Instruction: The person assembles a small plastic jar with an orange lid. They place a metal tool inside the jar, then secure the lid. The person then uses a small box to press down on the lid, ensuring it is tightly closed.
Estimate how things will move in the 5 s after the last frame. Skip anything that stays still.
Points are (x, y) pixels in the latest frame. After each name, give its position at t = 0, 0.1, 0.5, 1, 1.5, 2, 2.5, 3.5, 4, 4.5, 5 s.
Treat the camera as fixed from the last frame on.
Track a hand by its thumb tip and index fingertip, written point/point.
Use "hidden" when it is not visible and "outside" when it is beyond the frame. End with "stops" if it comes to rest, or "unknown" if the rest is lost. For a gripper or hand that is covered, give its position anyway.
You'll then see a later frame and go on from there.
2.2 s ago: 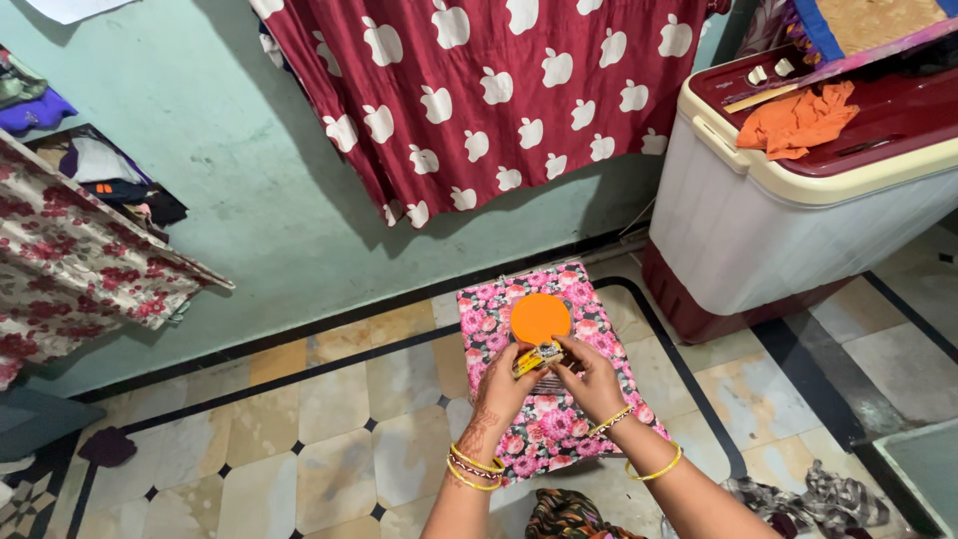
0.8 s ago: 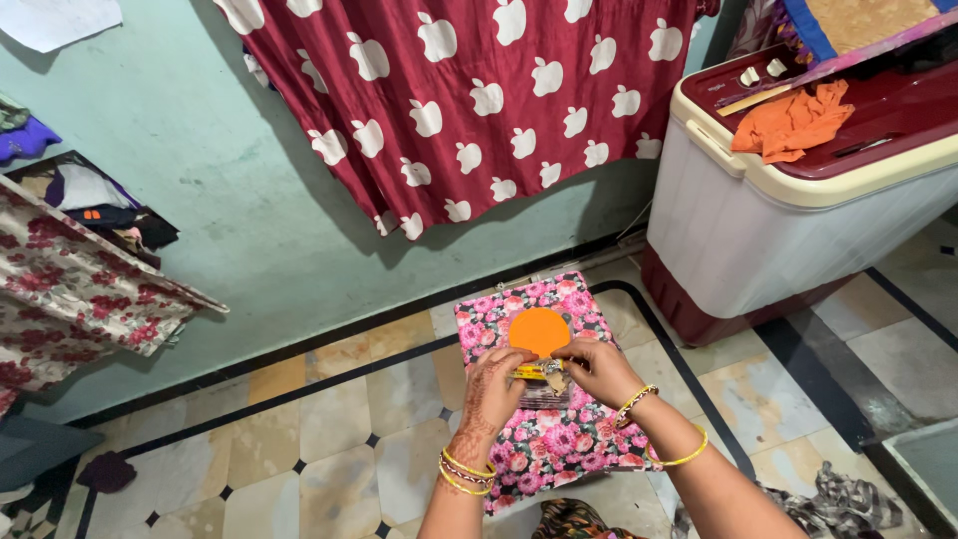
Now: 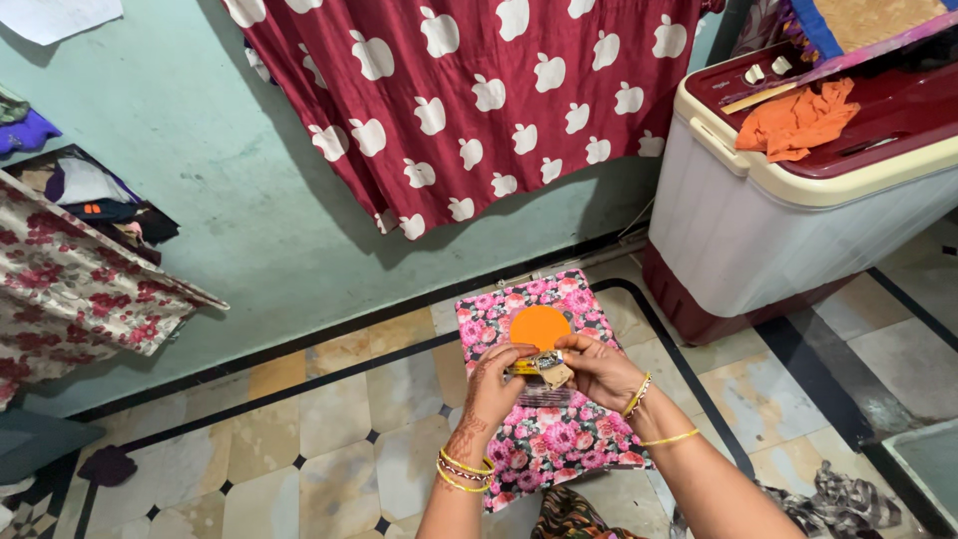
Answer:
right hand: (567, 356)/(558, 346) (563, 356)/(552, 344) (567, 355)/(562, 351) (564, 357)/(563, 352) (554, 363)/(553, 357) (551, 370)/(555, 356) (551, 364)/(555, 353) (560, 354)/(555, 356) (566, 351)/(557, 352) (556, 375)/(548, 351) (552, 369)/(549, 349)

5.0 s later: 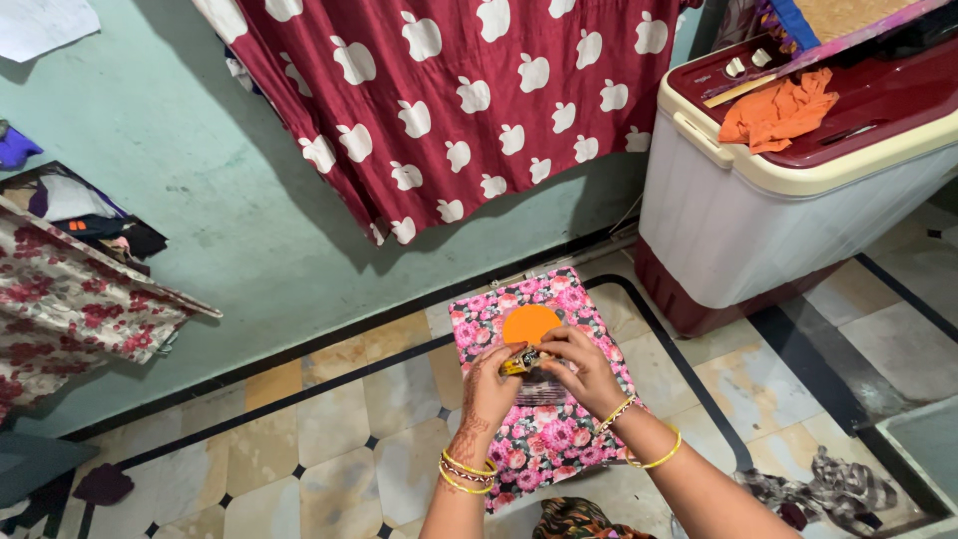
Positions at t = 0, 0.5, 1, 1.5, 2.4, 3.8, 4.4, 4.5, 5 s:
small yellow packet: (521, 361) (521, 365) (532, 341) (619, 366) (582, 365) (599, 380) (586, 386) (587, 385) (584, 392)
round orange lid: (531, 328) (531, 328) (531, 328) (543, 333) (538, 338) (540, 335) (526, 319) (506, 323) (476, 404)
left hand: (516, 371)/(522, 346) (523, 371)/(524, 347) (541, 355)/(535, 333) (545, 355)/(565, 312) (535, 369)/(543, 315) (564, 356)/(531, 317) (554, 322)/(500, 304) (518, 307)/(489, 310) (449, 394)/(466, 384)
right hand: (545, 367)/(542, 347) (541, 359)/(541, 349) (550, 350)/(547, 329) (637, 367)/(640, 349) (592, 365)/(588, 348) (610, 382)/(608, 363) (598, 388)/(595, 370) stops

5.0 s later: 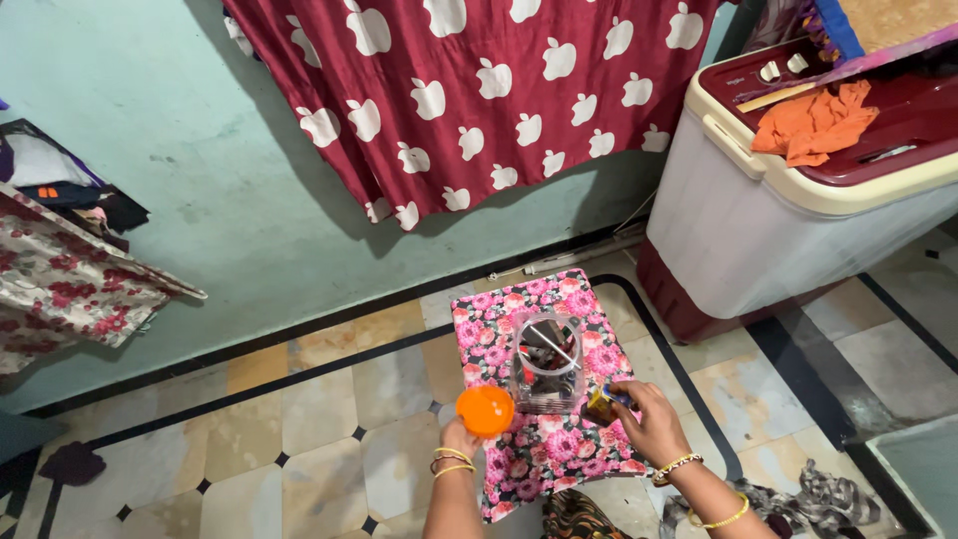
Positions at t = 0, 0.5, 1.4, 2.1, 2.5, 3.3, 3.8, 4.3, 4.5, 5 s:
small yellow packet: (603, 406) (622, 427) (582, 375) (547, 360) (532, 354) (528, 343) stops
round orange lid: (485, 409) (479, 373) (489, 360) stops
left hand: (456, 396)/(473, 385) (472, 369)/(477, 361) (542, 363)/(510, 338) (543, 367)/(509, 347) (542, 363)/(509, 340) (539, 367)/(511, 349) stops
right hand: (615, 407)/(613, 388) (639, 428)/(637, 408) (598, 376)/(599, 358) (533, 355)/(535, 343) (546, 366)/(551, 352) (543, 354)/(542, 354) (537, 354)/(537, 349) (550, 346)/(555, 340) (543, 356)/(554, 336) (538, 361)/(543, 351)

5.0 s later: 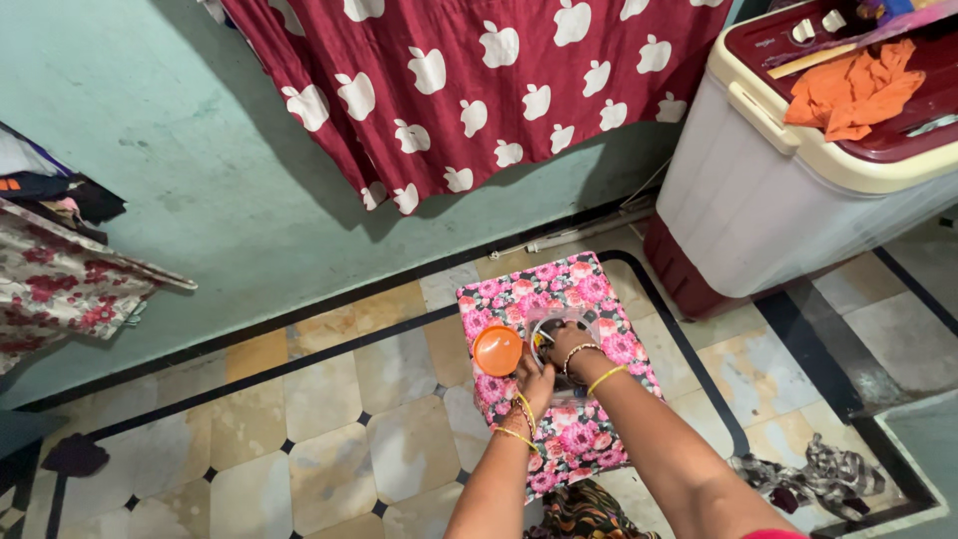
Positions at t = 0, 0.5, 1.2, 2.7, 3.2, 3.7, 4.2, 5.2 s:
flat grey rectangular box: hidden hidden (539, 346) hidden (581, 365) (583, 341) (578, 339) (693, 411)
left hand: (552, 359)/(522, 337) (556, 356)/(521, 330) (494, 332)/(525, 310) (600, 325)/(559, 292) (568, 308)/(535, 281) (583, 387)/(560, 355) (559, 397)/(558, 356) (567, 374)/(566, 359)
right hand: (549, 350)/(553, 339) (570, 361)/(561, 345) (563, 360)/(569, 337) (593, 349)/(565, 346) (595, 357)/(568, 354) (595, 340)/(580, 340) (604, 343)/(595, 344) (712, 420)/(710, 419)

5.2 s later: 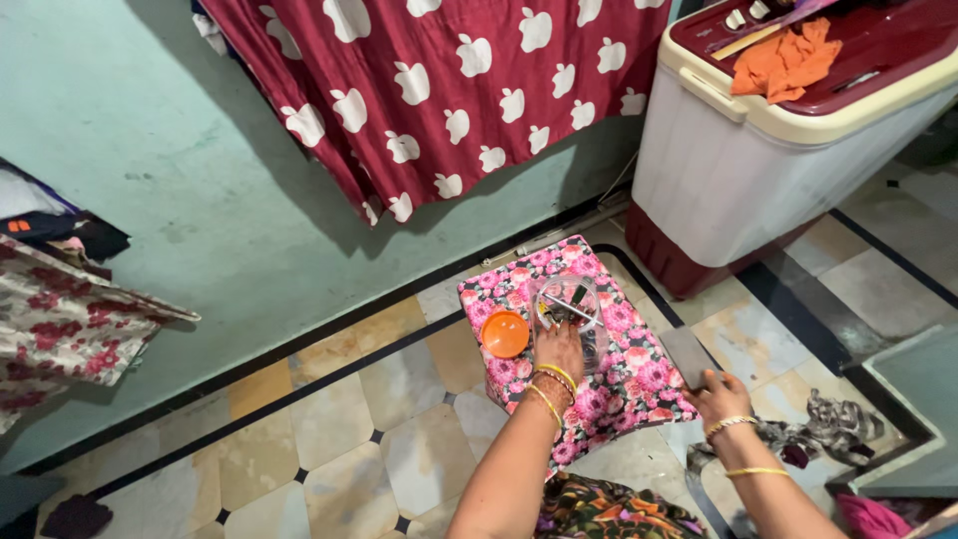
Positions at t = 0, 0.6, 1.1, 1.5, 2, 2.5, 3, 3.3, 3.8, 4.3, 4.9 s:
flat grey rectangular box: (689, 358) (716, 393) (694, 388) (698, 390) (651, 356) (563, 293) (560, 298) (558, 298) (551, 305) (549, 308) hidden
left hand: (571, 343)/(567, 331) (576, 336)/(575, 323) (583, 313)/(564, 310) (563, 313)/(548, 303) (541, 316)/(536, 298) (513, 373)/(502, 344) (548, 342)/(544, 325) (543, 338)/(543, 329) (545, 338)/(543, 328) (546, 326)/(543, 316) (547, 334)/(546, 326)
right hand: (707, 362)/(705, 363) (742, 403)/(737, 404) (720, 398)/(719, 400) (725, 403)/(726, 402) (677, 362)/(676, 358) (569, 284)/(574, 280) (566, 299)/(576, 281) (565, 305)/(570, 280) (554, 322)/(543, 300) (551, 328)/(543, 317) (547, 304)/(551, 299)

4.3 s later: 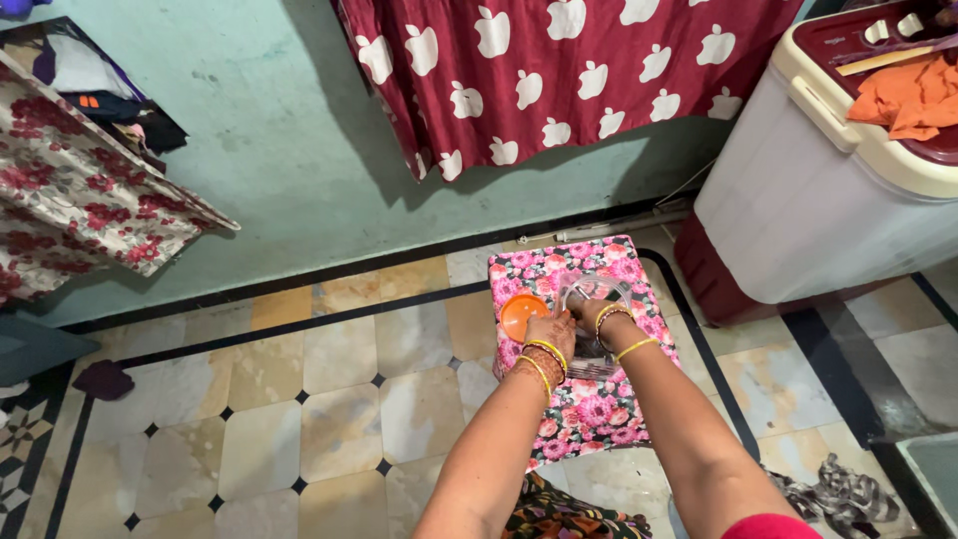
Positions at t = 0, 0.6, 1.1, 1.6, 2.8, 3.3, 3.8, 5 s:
right hand: (575, 324)/(569, 310) (577, 299)/(583, 294) (615, 276)/(620, 276) (607, 281)/(613, 281) (558, 321)/(559, 316) (606, 281)/(609, 273) (612, 279)/(610, 265) (568, 302)/(568, 297)

